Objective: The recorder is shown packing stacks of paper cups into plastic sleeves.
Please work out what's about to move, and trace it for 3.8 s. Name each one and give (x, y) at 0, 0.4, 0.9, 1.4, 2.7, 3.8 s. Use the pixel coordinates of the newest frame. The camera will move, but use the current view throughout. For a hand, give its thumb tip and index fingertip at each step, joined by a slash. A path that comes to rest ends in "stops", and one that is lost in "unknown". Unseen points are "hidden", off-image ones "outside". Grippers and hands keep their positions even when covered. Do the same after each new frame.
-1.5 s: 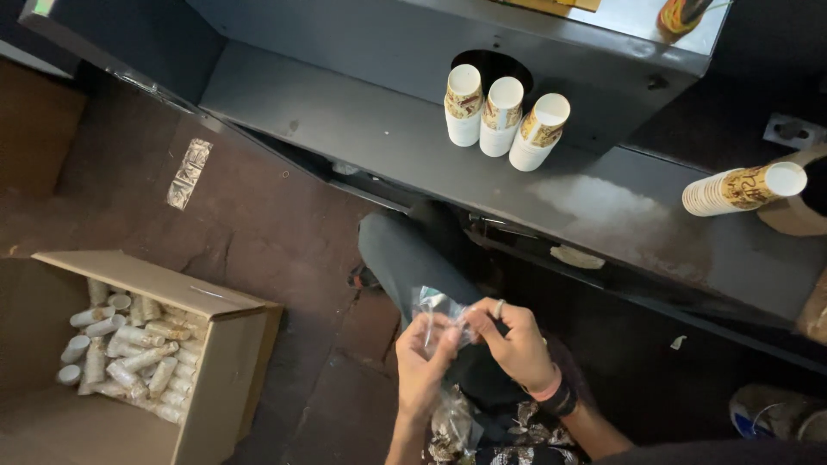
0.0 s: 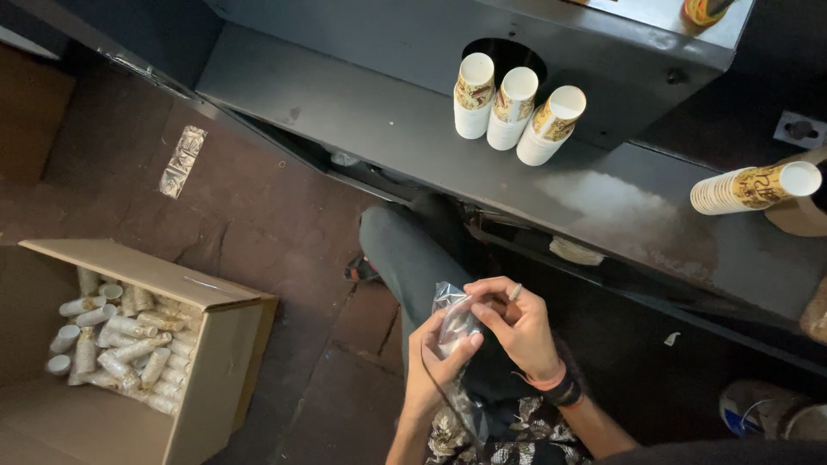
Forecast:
left hand: (480, 337)/(472, 302) (481, 340)/(473, 309) (481, 337)/(474, 305) (477, 335)/(471, 303) (438, 318)/(444, 313) (439, 318)/(445, 316)
right hand: (477, 308)/(472, 291) (479, 304)/(476, 287) (486, 298)/(479, 288) (485, 304)/(478, 289) (491, 304)/(480, 283) (492, 297)/(486, 279)

